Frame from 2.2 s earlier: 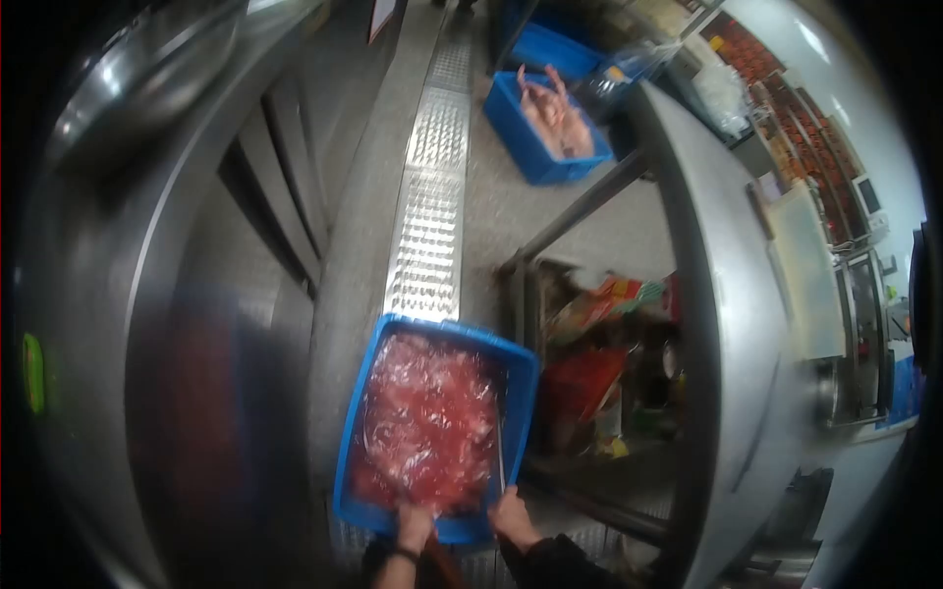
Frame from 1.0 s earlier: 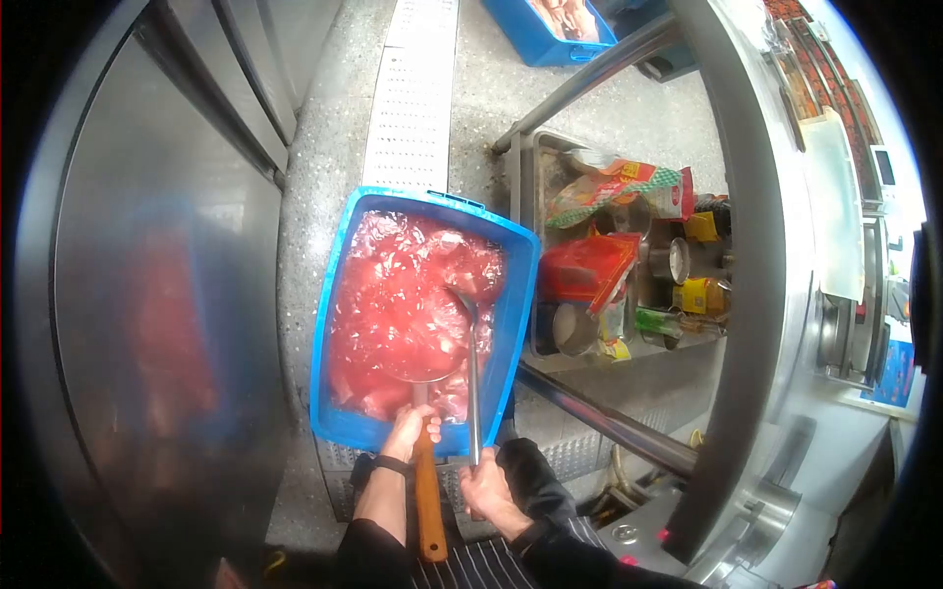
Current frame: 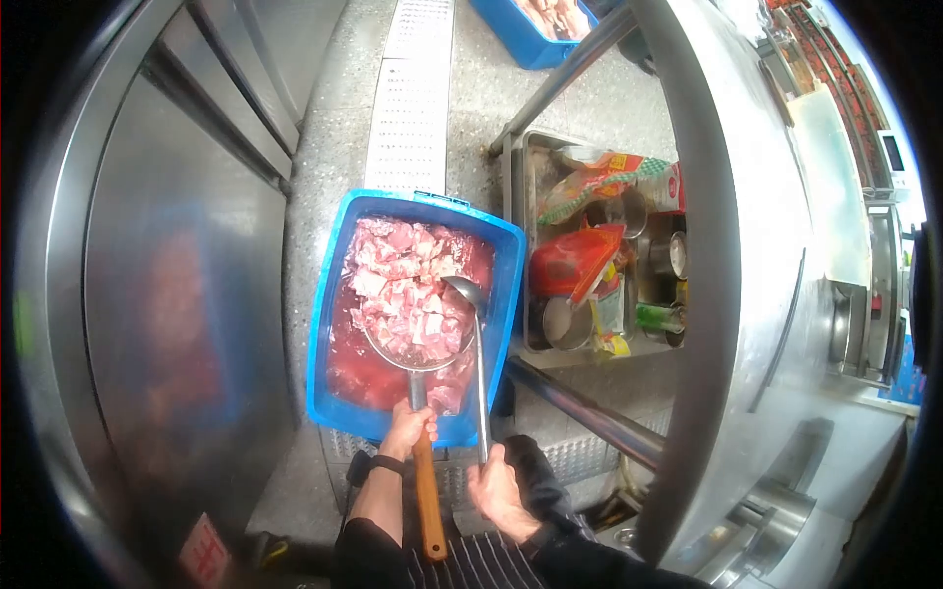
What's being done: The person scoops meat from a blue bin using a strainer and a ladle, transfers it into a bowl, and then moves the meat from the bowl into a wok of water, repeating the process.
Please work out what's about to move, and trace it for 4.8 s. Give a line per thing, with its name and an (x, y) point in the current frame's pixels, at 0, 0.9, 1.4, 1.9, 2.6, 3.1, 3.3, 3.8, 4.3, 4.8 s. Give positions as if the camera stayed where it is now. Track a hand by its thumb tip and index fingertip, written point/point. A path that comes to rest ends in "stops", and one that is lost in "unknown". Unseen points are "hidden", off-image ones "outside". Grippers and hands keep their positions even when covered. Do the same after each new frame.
wire strainer with wooden handle: (417, 356) (430, 512) outside outside hidden outside outside outside stops
long steel ladle: (479, 346) (563, 526) (772, 542) hidden hidden hidden outside outside outside outside
heap of raw meat chunks: (413, 299) (439, 474) outside hidden hidden outside outside outside stops
left hand: (434, 412)/(427, 407) outside unknown
right hand: (475, 465)/(491, 459) outside unknown

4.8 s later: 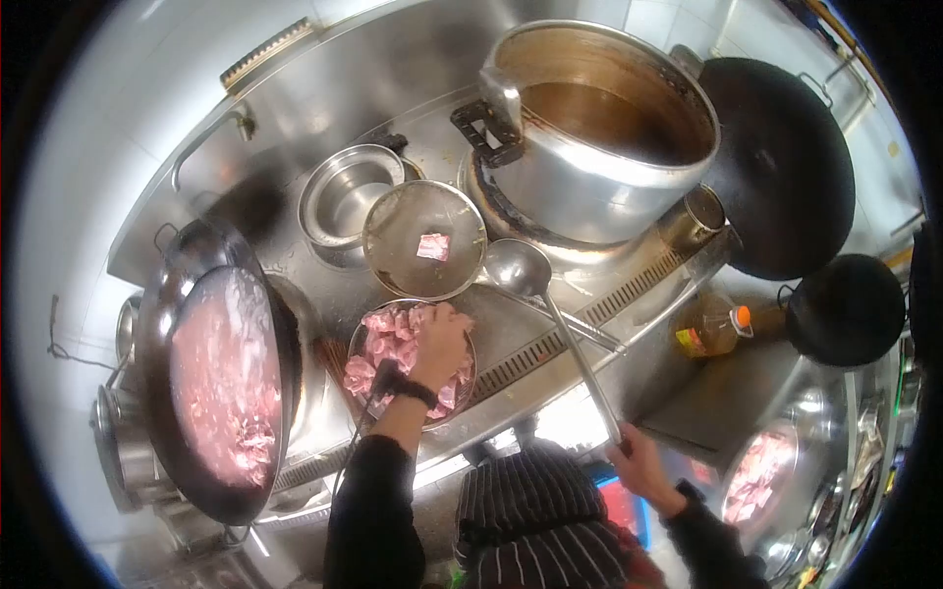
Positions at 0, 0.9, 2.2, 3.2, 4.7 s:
long steel ladle: (556, 314) (526, 332) (559, 343) (540, 357) (544, 350)
left hand: (462, 338)/(465, 321) (416, 386)/(406, 372) (391, 291)/(389, 285) (404, 365)/(408, 365) (392, 339)/(368, 314)
right hand: (608, 446)/(612, 431) (584, 461)/(583, 443) (596, 475)/(597, 461) (586, 483)/(586, 467) (589, 477)/(588, 468)

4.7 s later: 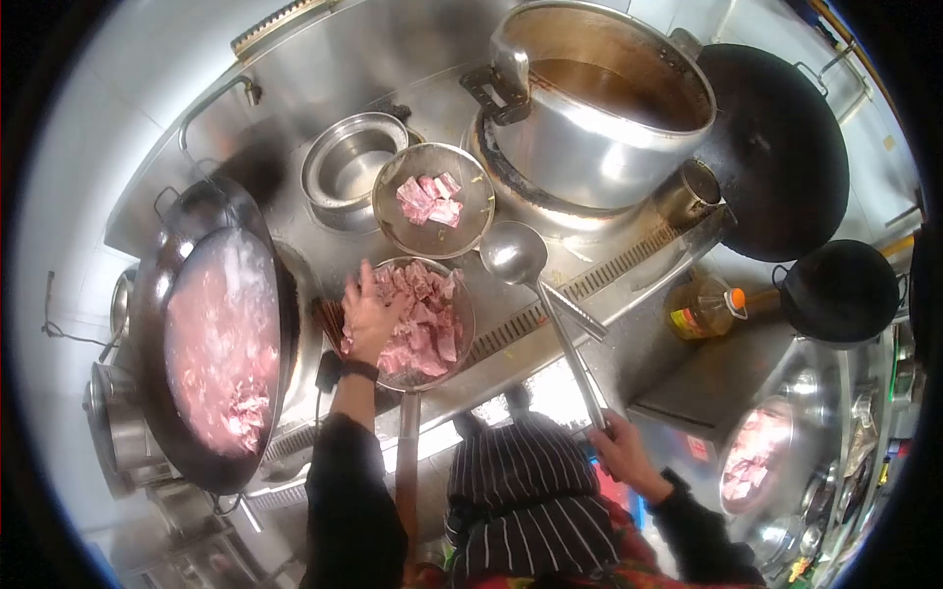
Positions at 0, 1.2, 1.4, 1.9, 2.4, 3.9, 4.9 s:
long steel ladle: (547, 305) (513, 310) (511, 310) (520, 309) (529, 317) (532, 310) (538, 307)
left hand: (394, 295)/(370, 270) (394, 327)/(390, 310) (381, 316)/(369, 305) (365, 294)/(366, 286) (387, 345)/(375, 322) (380, 330)/(380, 332) (417, 413)/(421, 416)
right hand: (593, 434)/(590, 426) (572, 441)/(572, 433) (569, 441)/(569, 434) (575, 447)/(574, 436) (571, 453)/(569, 442) (576, 444)/(573, 440) (575, 445)/(573, 434)

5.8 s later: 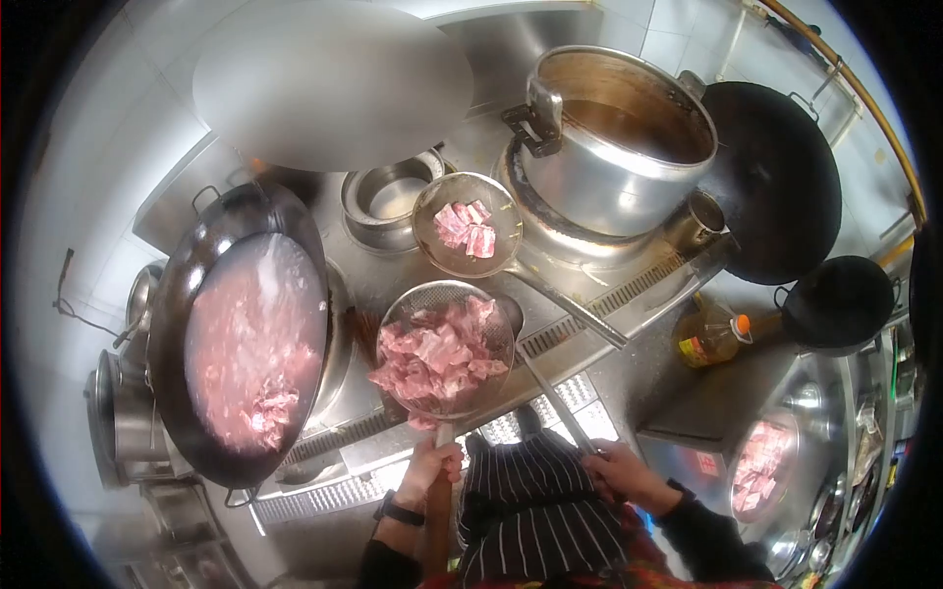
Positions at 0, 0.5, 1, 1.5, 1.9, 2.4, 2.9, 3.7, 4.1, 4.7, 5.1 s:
wire strainer with wooden handle: (445, 401) (446, 383) stops
long steel ladle: (533, 368) (520, 320) (506, 316) (538, 317) (548, 314) (559, 323) (551, 317) (569, 320) (581, 317) (543, 319) (551, 320)
heap of raw meat chunks: (441, 353) (440, 340) (454, 332) stops
left hand: (457, 445)/(455, 449) (458, 414)/(455, 425) (416, 409)/(407, 401) (430, 381)/(413, 365) (424, 340)/(414, 328) (455, 304)/(455, 292) (472, 331)/(465, 318) (476, 323)/(474, 311) (447, 255)/(449, 256) (471, 340)/(464, 331) (424, 326)/(419, 300)
right hand: (585, 463)/(584, 461) (585, 441)/(583, 437) (580, 437)/(581, 419) (593, 442)/(595, 426) (597, 443)/(597, 427) (602, 451)/(605, 434) (596, 441)/(595, 426) (605, 444)/(602, 433) (611, 442)/(608, 430) (592, 437)/(588, 425) (597, 441)/(593, 429)

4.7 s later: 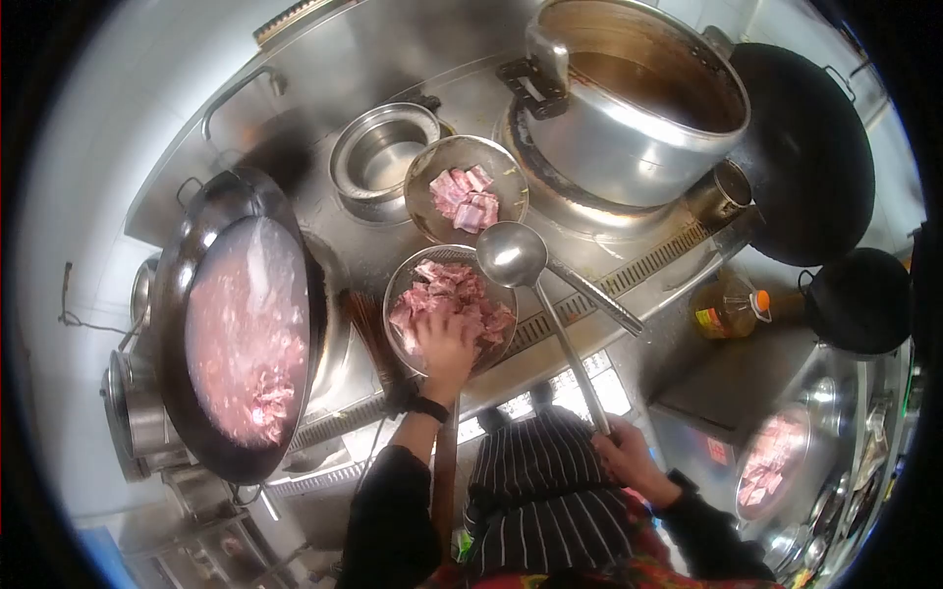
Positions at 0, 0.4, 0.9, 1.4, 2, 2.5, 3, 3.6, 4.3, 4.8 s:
wire strainer with wooden handle: (451, 358) (451, 358) (451, 358) (451, 358) (451, 358) (451, 358) (451, 358) (459, 364) (223, 389) (171, 367)
long steel ladle: (548, 306) (558, 307) (559, 315) (573, 308) (567, 313) (561, 320) (582, 312) (581, 288) (519, 295) (464, 290)
heap of raw meat chunks: (451, 305) (451, 305) (451, 305) (451, 305) (451, 305) (451, 305) (451, 305) (456, 318) (204, 349) (258, 348)
left hand: (470, 327)/(462, 316) (421, 309)/(414, 281) (428, 317)/(425, 285) (416, 290)/(406, 254) (410, 304)/(405, 296) (432, 281)/(428, 266) (403, 264)/(406, 263) (458, 432)/(458, 434) (248, 444)/(249, 449) (202, 437)/(191, 441)
right hand: (596, 441)/(594, 425) (601, 446)/(599, 429) (604, 452)/(605, 435) (610, 447)/(609, 432) (609, 452)/(606, 436) (608, 456)/(605, 447) (617, 454)/(615, 446) (621, 439)/(620, 434) (588, 427)/(585, 422) (566, 417)/(559, 405)

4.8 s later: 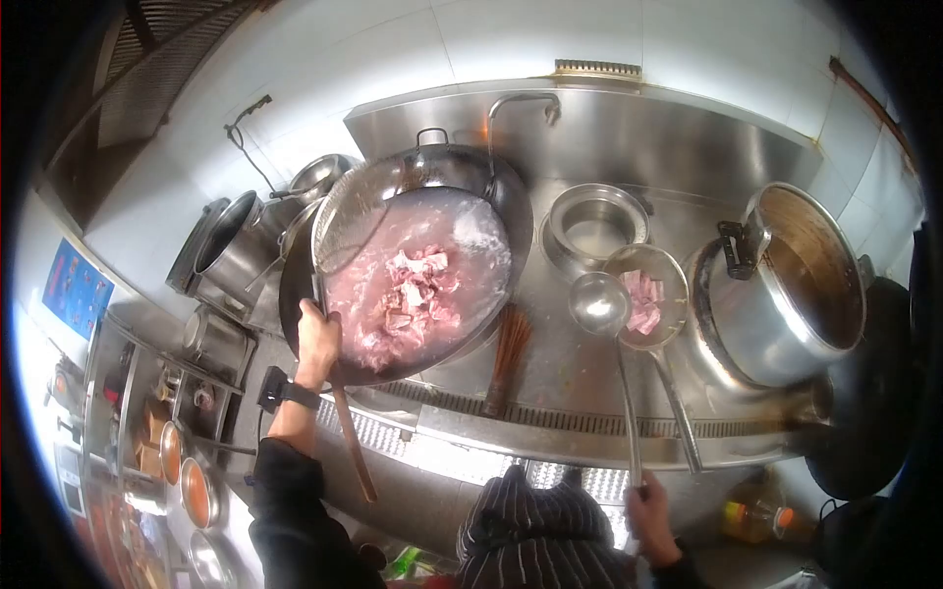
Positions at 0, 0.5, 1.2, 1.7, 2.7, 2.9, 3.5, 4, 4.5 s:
wire strainer with wooden handle: (346, 247) (303, 277) (592, 331) (667, 515) outside outside outside outside outside
long steel ladle: (622, 361) (576, 318) (661, 457) outside outside outside outside outside outside
left hand: (332, 315)/(316, 310) (326, 363)/(324, 368) (511, 420)/(505, 422) (570, 534)/(570, 529) outside outside (558, 588)/outside outside (570, 588)/(571, 588)
right hand: (628, 491)/(627, 481) (624, 465)/(627, 437) (607, 540)/(614, 526) outside outside outside outside outside outside

